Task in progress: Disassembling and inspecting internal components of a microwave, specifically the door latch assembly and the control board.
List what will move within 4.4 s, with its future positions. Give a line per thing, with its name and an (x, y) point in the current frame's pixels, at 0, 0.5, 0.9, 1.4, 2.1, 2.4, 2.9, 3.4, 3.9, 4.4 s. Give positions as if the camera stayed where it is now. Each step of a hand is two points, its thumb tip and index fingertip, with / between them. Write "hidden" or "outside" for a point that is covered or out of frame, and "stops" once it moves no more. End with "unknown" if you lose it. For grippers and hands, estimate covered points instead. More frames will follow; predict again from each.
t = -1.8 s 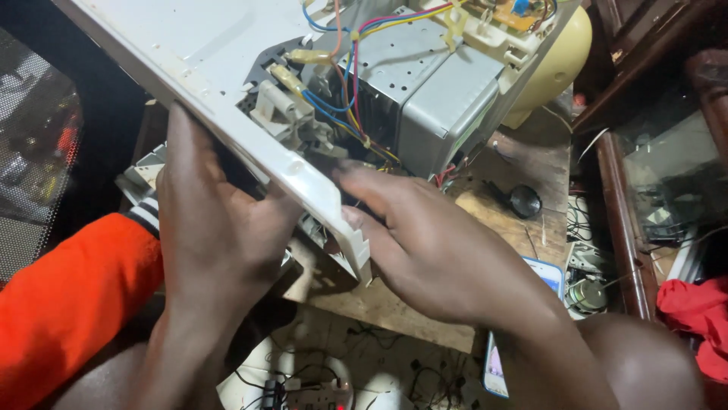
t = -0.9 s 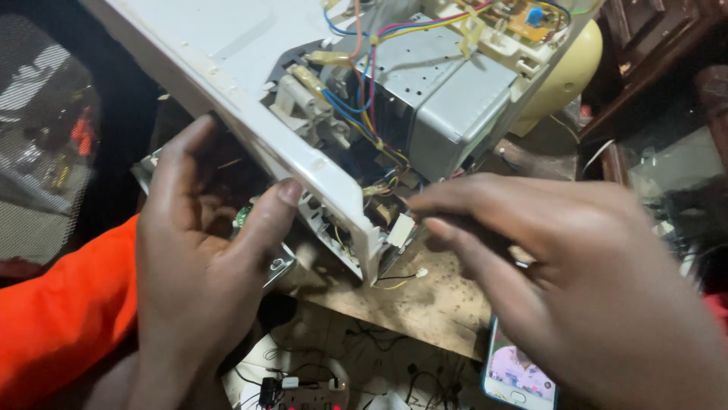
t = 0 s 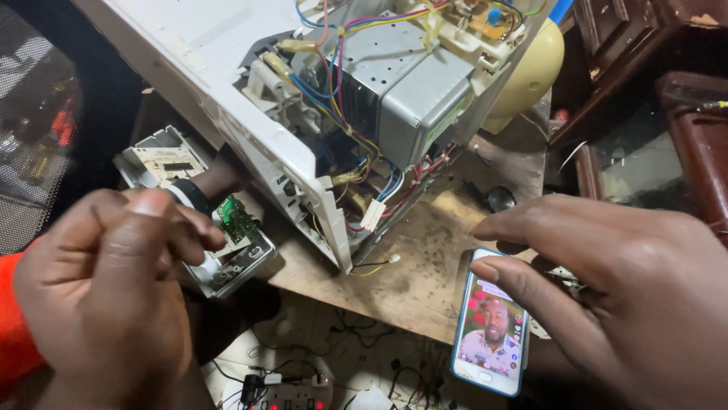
yellow and black wire with small white connector: (375, 266) (366, 301) (375, 271) (408, 221) (381, 238) (387, 255) (378, 272) (380, 269) (379, 268) (385, 270)
left hand: (152, 207)/(155, 258) (339, 278)/(338, 257) (342, 273)/(335, 252) (341, 286)/(327, 259) (340, 286)/(329, 277) (341, 283)/(328, 276) (351, 285)/(339, 239) (358, 283)/(343, 263) (345, 268)/(336, 264) (220, 229)/(199, 214)
right hand: (495, 276)/(490, 245) (396, 309)/(382, 304) (393, 280)/(405, 292) (441, 220)/(458, 246) (407, 235)/(405, 237) (434, 277)/(422, 270) (419, 306)/(401, 294) (420, 307)/(404, 303) (422, 299)/(400, 284) (425, 294)/(415, 287)

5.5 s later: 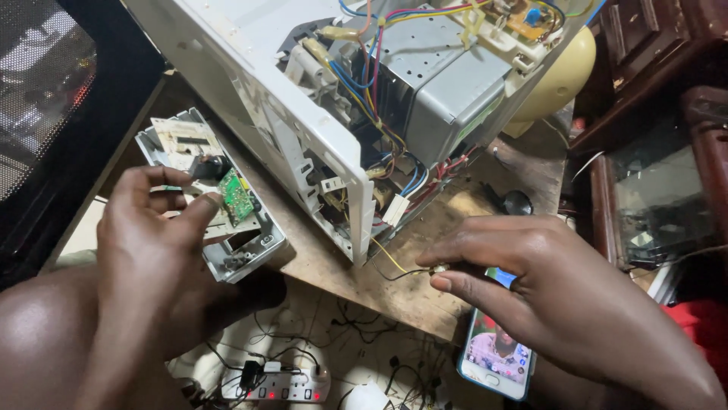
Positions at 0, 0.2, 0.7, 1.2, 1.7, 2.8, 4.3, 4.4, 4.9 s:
beige control circuit board: (205, 171) (193, 165) (169, 162) (276, 236) (335, 266) (406, 360) (305, 200) (308, 199) (134, 186)
yellow and black wire with small white connector: (403, 270) (403, 264) (389, 272) (377, 266) hidden (370, 275) (373, 259) (373, 259) (355, 281)
left hand: (208, 205)/(187, 182) (197, 209)/(154, 177) (210, 253)/(212, 176) (261, 306)/(280, 250) (281, 333)/(321, 258) outside/(368, 332) (341, 255)/(282, 180) (344, 257)/(281, 177) (177, 254)/(176, 144)
right hand: (445, 284)/(422, 269) (446, 264)/(434, 252) (416, 293)/(418, 291) (392, 325)/(381, 298) (358, 350)/(353, 310) (436, 346)/(392, 307) (392, 272)/(383, 249) (398, 276)/(382, 249) (374, 298)/(376, 284)

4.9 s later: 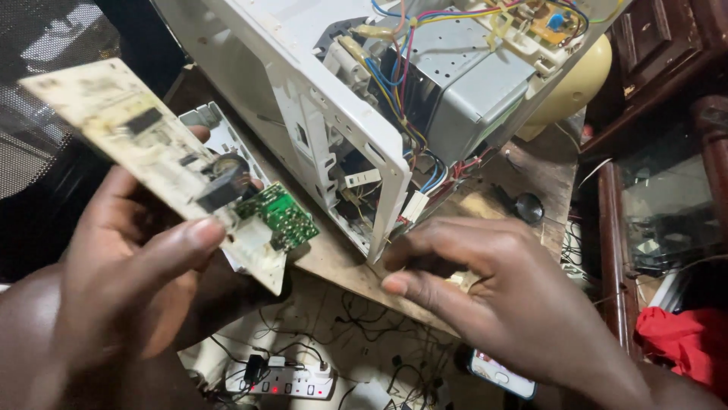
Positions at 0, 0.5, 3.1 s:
beige control circuit board: (171, 171) (264, 255) (395, 297)
yellow and black wire with small white connector: (380, 271) hidden (445, 312)
white microwave with cover removed: (379, 91) (379, 91) (361, 91)
left hand: (207, 240)/(206, 134) (256, 367)/(279, 267) unknown
right hand: (397, 288)/(397, 275) (337, 397)/(324, 259) (360, 361)/(377, 273)

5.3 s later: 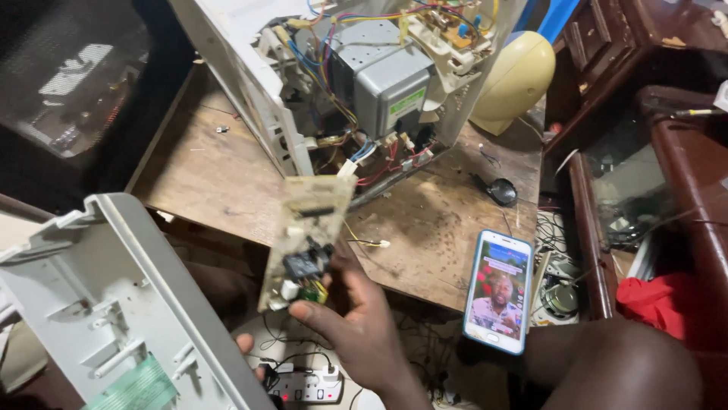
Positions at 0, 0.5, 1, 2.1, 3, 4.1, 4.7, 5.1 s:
beige control circuit board: (305, 241) (464, 303) (474, 304) (578, 218) (501, 226) (491, 228) (487, 231) (483, 230)
grey plastic control panel housing: hidden hidden (344, 346) (446, 278) (460, 237) (451, 224) (446, 219) (445, 219)
right hand: (298, 315)/(303, 273) (460, 388)/(478, 303) (502, 372)/(489, 287) (558, 325)/(593, 229) (493, 300)/(513, 226) (483, 307)/(503, 228) (476, 307)/(497, 232) (476, 302)/(490, 232)

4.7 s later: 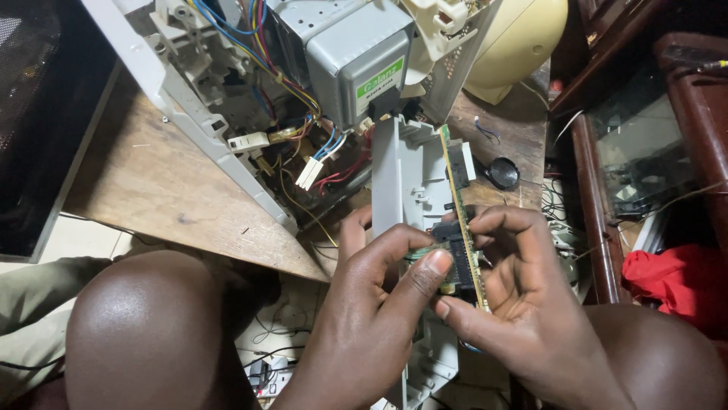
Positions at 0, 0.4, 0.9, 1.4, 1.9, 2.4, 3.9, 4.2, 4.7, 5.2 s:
beige control circuit board: (463, 225) (458, 225) (461, 217) (457, 217) (456, 212) (454, 214) (450, 212) (459, 197) stops
grey plastic control panel housing: (409, 216) (409, 216) (415, 226) (414, 228) (413, 222) (410, 222) (422, 261) (422, 253) (420, 247) (419, 243)
left hand: (440, 265)/(440, 264) (441, 268)/(437, 268) (433, 262)/(442, 250) (428, 256)/(434, 260) (425, 255)/(435, 259) (427, 254)/(436, 260) (421, 265)/(436, 221) (447, 277)/(453, 217) (454, 286)/(448, 232) (457, 285)/(445, 231)
right hand: (450, 320)/(475, 227) (451, 313)/(467, 227) (455, 309)/(480, 219) (449, 305)/(472, 237) (447, 300)/(468, 227) (447, 303)/(470, 236) (468, 302)/(478, 224) (484, 298)/(494, 220) (481, 303)/(495, 228) (478, 302)/(492, 231)

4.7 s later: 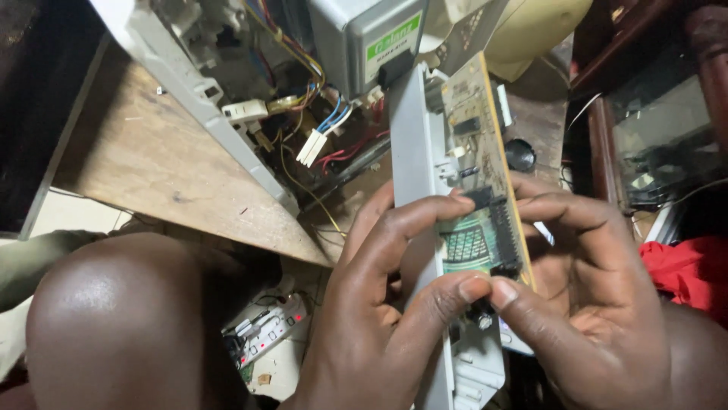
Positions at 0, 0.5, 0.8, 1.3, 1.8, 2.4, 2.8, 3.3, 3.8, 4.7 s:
beige control circuit board: (486, 177) (487, 175) (488, 176) (492, 180) (511, 167) (516, 177) (508, 177) (506, 178) (502, 184) (506, 203)
grey plastic control panel housing: (438, 233) (437, 229) (437, 230) (435, 229) (447, 217) (451, 206) (446, 199) (447, 197) (448, 195) (454, 203)
left hand: (478, 282)/(471, 218) (480, 280)/(468, 216) (483, 282)/(471, 214) (493, 284)/(448, 194) (485, 291)/(422, 157) (485, 286)/(483, 214) (483, 280)/(488, 206) (482, 283)/(496, 206) (488, 284)/(496, 208) (491, 284)/(493, 209)
right hand: (500, 299)/(523, 215) (497, 297)/(520, 218) (503, 297)/(525, 217) (515, 297)/(530, 227) (520, 289)/(541, 228) (528, 294)/(558, 232) (515, 291)/(557, 229) (528, 299)/(559, 232) (526, 297)/(551, 239) (514, 307)/(512, 218)

